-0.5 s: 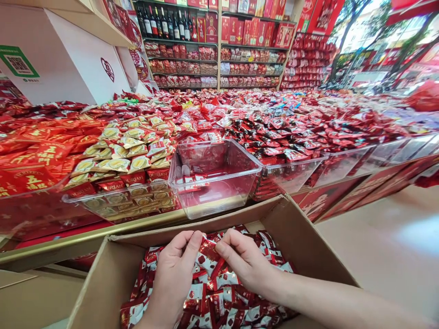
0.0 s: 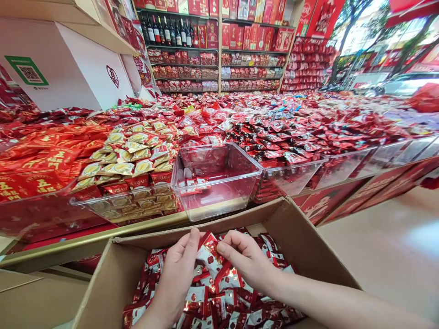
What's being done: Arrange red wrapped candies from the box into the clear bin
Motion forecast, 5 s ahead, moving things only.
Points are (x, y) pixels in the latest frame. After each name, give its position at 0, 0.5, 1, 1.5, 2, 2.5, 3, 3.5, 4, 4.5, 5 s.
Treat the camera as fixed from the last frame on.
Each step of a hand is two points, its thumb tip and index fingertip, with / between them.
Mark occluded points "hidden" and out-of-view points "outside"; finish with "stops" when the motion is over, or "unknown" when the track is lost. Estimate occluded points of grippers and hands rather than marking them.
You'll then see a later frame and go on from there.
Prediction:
red and white wrapped candy: (209, 253) (214, 249) (211, 247) (214, 248) (211, 236) (211, 198) (211, 180) stops
left hand: (203, 234)/(211, 239) (211, 238)/(212, 235) (214, 243)/(210, 234) (204, 237)/(211, 232) (181, 232)/(200, 235) (202, 244)/(210, 254) (204, 248)/(210, 255) (202, 247)/(208, 252) (199, 250)/(204, 252) (169, 265)/(167, 262) (176, 261)/(175, 253)
right hand: (218, 243)/(227, 255) (220, 239)/(227, 251) (217, 246)/(222, 250) (220, 243)/(226, 241) (225, 251)/(226, 252) (211, 171)/(208, 169) (216, 184)/(213, 186) (218, 183)/(215, 186) (218, 182)/(215, 186) (204, 169)/(203, 167) (236, 273)/(233, 276)

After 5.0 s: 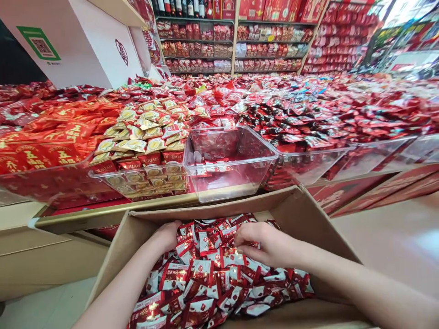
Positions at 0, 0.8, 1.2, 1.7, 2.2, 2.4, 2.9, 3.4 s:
red and white wrapped candy: hidden (225, 228) (235, 227) (233, 230) (230, 235) (220, 242) (223, 189) (225, 163)
left hand: (183, 236)/(182, 229) (218, 224)/(220, 228) (226, 216)/(230, 220) (225, 219)/(225, 231) (224, 215)/(222, 229) (219, 214)/(215, 232) (210, 213)/(217, 229) (212, 218)/(218, 236)
right hand: (242, 249)/(239, 252) (238, 210)/(231, 228) (248, 210)/(239, 224) (237, 212)/(248, 230) (238, 225)/(241, 227) (240, 266)/(233, 251) (225, 147)/(222, 146) (230, 164)/(228, 165)

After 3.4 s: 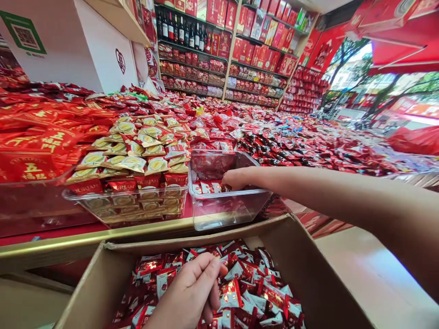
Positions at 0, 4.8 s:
left hand: (222, 256)/(225, 279) (218, 292)/(220, 291)
right hand: (231, 190)/(229, 190) (213, 172)/(211, 181)

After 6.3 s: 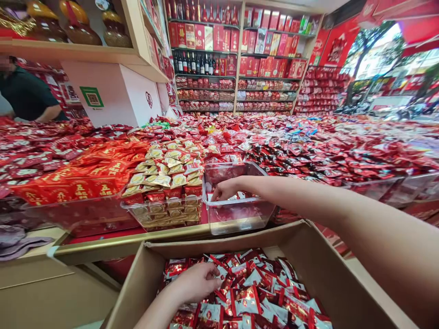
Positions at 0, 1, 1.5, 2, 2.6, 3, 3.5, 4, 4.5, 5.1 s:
red and white wrapped candy: hidden hidden (231, 270) (245, 273) (244, 267) (234, 261) (245, 162) (223, 216) (217, 214) (217, 212)
left hand: (219, 283)/(219, 281) (214, 279)/(211, 272) (223, 272)/(219, 265) (252, 269)/(245, 265) (248, 261)/(244, 261) (251, 267)/(238, 247) (241, 263)/(233, 241) (243, 284)/(246, 276) (233, 302)/(239, 292) (225, 301)/(228, 286)

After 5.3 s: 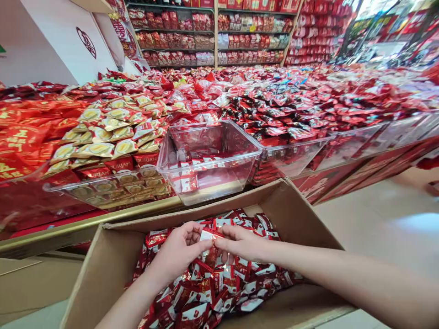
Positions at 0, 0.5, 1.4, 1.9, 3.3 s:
red and white wrapped candy: (210, 238) (216, 230) (226, 235) (223, 246) (195, 156)
left hand: (212, 238)/(208, 234) (212, 230)/(210, 236) (217, 235)/(209, 219) (234, 253)/(233, 260) (201, 234)/(210, 233)
right hand: (215, 241)/(220, 248) (222, 220)/(220, 237) (229, 206)/(241, 224) (220, 225)/(238, 237) (199, 160)/(207, 152)

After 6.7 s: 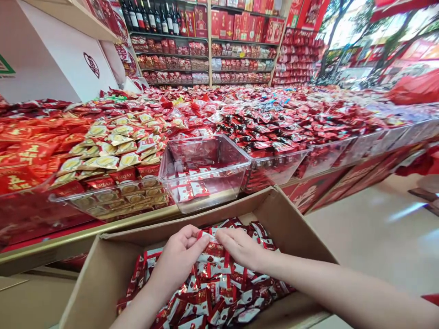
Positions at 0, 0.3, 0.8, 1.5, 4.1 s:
red and white wrapped candy: (209, 238) (211, 242) (205, 243) (211, 225) hidden
left hand: (210, 235)/(204, 242) (201, 229)/(204, 238) (205, 237)/(193, 215) (192, 231)/(197, 222) (186, 281)/(190, 277)
right hand: (216, 231)/(227, 248) (216, 234)/(230, 248) (214, 236)/(224, 250) (224, 222)/(222, 229) unknown

